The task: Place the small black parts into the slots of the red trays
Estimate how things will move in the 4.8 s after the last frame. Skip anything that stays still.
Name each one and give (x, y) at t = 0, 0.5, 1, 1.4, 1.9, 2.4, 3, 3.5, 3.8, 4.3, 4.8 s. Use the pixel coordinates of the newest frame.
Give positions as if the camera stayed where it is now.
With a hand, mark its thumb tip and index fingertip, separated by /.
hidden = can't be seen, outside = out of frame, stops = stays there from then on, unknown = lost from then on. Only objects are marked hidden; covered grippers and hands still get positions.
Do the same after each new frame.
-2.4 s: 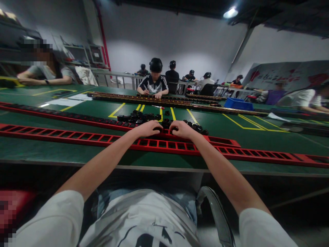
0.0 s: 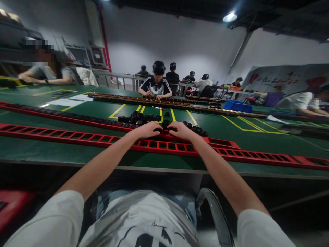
right hand: (170, 131)/(166, 129) (175, 132)/(175, 133) (169, 131)/(170, 130) (171, 134)/(172, 134) (172, 131)/(173, 130) (171, 134)/(172, 134) (178, 131)/(179, 131) (176, 135)/(178, 133) (179, 137)/(181, 135) (179, 133)/(180, 131) (177, 137)/(178, 135)

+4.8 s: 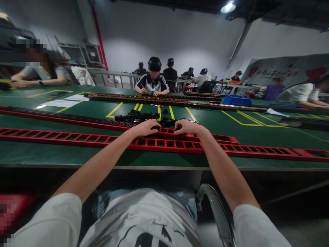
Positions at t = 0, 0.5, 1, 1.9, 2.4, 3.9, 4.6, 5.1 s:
right hand: (176, 134)/(177, 132) (178, 131)/(179, 129) (175, 134)/(177, 132) (185, 131)/(184, 130) (183, 136)/(185, 133) (190, 129)/(180, 125) (182, 133)/(187, 127) (184, 135)/(182, 130)

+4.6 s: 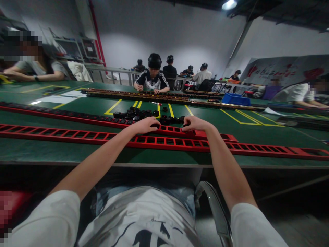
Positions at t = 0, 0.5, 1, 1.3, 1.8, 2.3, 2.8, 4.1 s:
small black plastic part: hidden hidden hidden hidden hidden hidden (189, 119) (165, 124)
right hand: (182, 131)/(187, 125) (183, 133)/(182, 128) (182, 133)/(180, 128) (183, 131)/(183, 130) (183, 127)/(183, 127) unknown

